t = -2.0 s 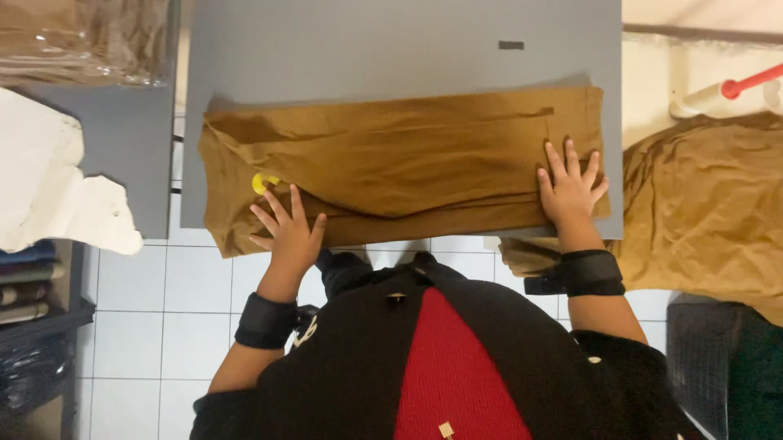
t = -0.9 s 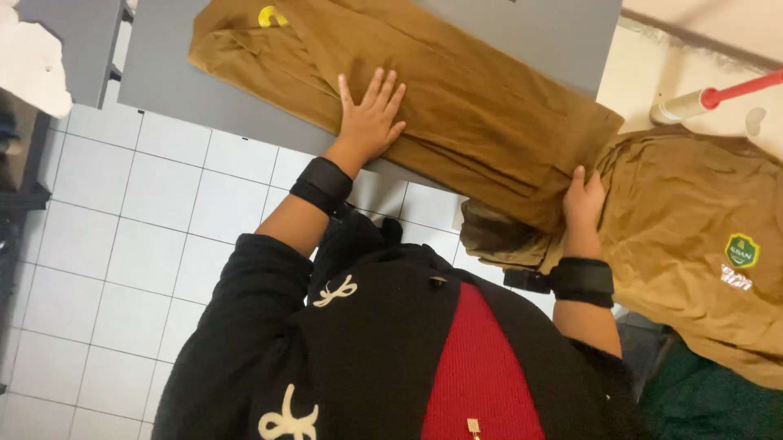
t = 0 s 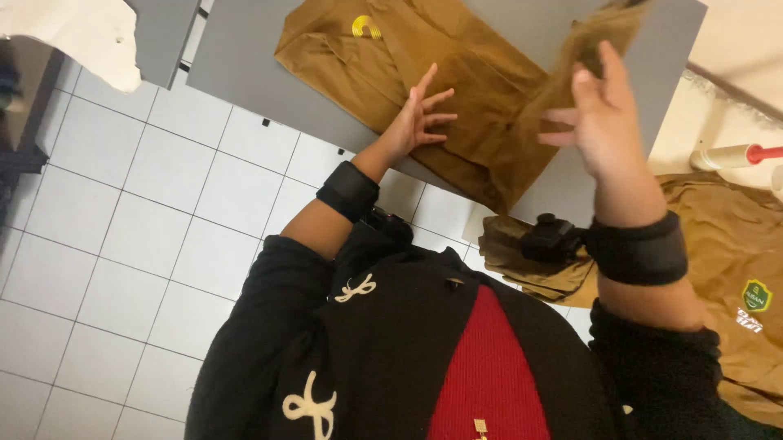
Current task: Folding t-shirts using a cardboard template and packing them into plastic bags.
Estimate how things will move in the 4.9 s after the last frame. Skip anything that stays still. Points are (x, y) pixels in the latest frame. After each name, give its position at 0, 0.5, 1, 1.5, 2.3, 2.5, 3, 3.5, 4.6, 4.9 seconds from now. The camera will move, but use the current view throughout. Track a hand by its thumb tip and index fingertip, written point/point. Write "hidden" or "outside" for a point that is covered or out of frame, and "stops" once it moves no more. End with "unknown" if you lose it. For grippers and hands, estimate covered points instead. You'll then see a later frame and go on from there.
brown t-shirt with green badge: (459, 98) (449, 90) (431, 88) (424, 64) (408, 57) (413, 62) (430, 71) (419, 63) (434, 102) (441, 68)
left hand: (413, 86)/(432, 67) (454, 137)/(469, 100) (432, 143)/(438, 118) (405, 97)/(413, 73) (346, 74)/(341, 69) (354, 93)/(350, 84) (376, 108)/(369, 103) (389, 176)/(421, 138) (370, 182)/(410, 165) (383, 62)/(390, 51)
right hand: (583, 74)/(604, 47) (484, 207)/(489, 170) (472, 210)/(473, 175) (461, 199)/(453, 169) (514, 109)/(520, 102) (511, 112)/(524, 102) (513, 59)/(512, 55) (537, 123)/(500, 107) (550, 142)/(537, 148) (529, 43)/(518, 54)

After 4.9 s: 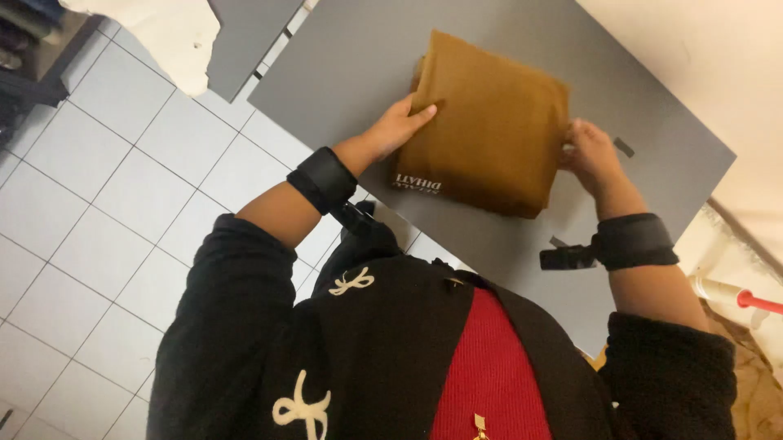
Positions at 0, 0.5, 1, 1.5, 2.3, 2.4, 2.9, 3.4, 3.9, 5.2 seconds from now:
brown t-shirt with green badge: (486, 126) (499, 139) (485, 143) (486, 132) (520, 110) (500, 142) (481, 142) (485, 171) (488, 193) (485, 159)
left hand: (433, 110)/(441, 100) (443, 148)/(445, 109) (427, 148)/(414, 122) (415, 158)/(403, 142) (420, 146)/(411, 127) (425, 151)/(417, 140) (420, 174)/(409, 169) (416, 184)/(402, 179) (418, 202)/(402, 196) (431, 196)/(476, 191)
right hand: (572, 123)/(559, 130) (575, 158)/(575, 154) (553, 185)/(568, 177) (451, 198)/(467, 156) (566, 169)/(550, 156) (530, 200)/(522, 194) (535, 216)/(537, 216) (539, 209)/(543, 210) (566, 201)/(576, 204) (473, 231)/(470, 198)

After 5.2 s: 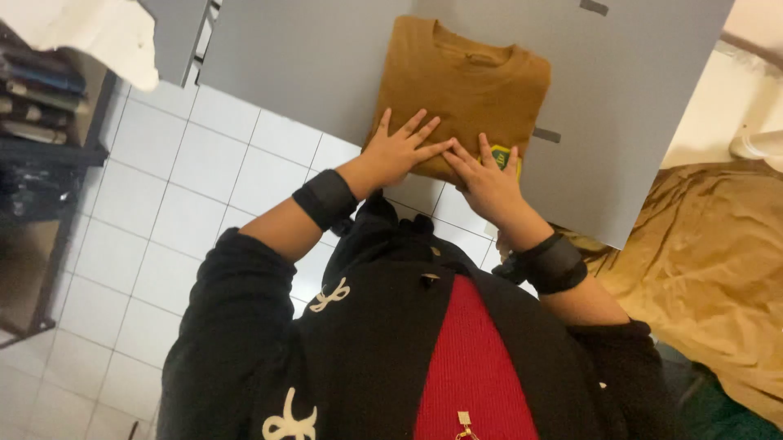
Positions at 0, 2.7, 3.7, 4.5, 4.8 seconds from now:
brown t-shirt with green badge: (459, 104) (509, 91) (503, 99) (521, 130) (524, 130)
clear plastic bag: hidden outside (383, 59) (337, 63) (347, 69)
left hand: (408, 161)/(451, 142) outside (345, 145)/(342, 134) (341, 170)/(353, 146) (344, 159)/(344, 153)
right hand: (460, 185)/(446, 151) (490, 113)/(505, 98) (493, 141)/(512, 127) (515, 178)/(527, 159) (519, 178)/(533, 160)

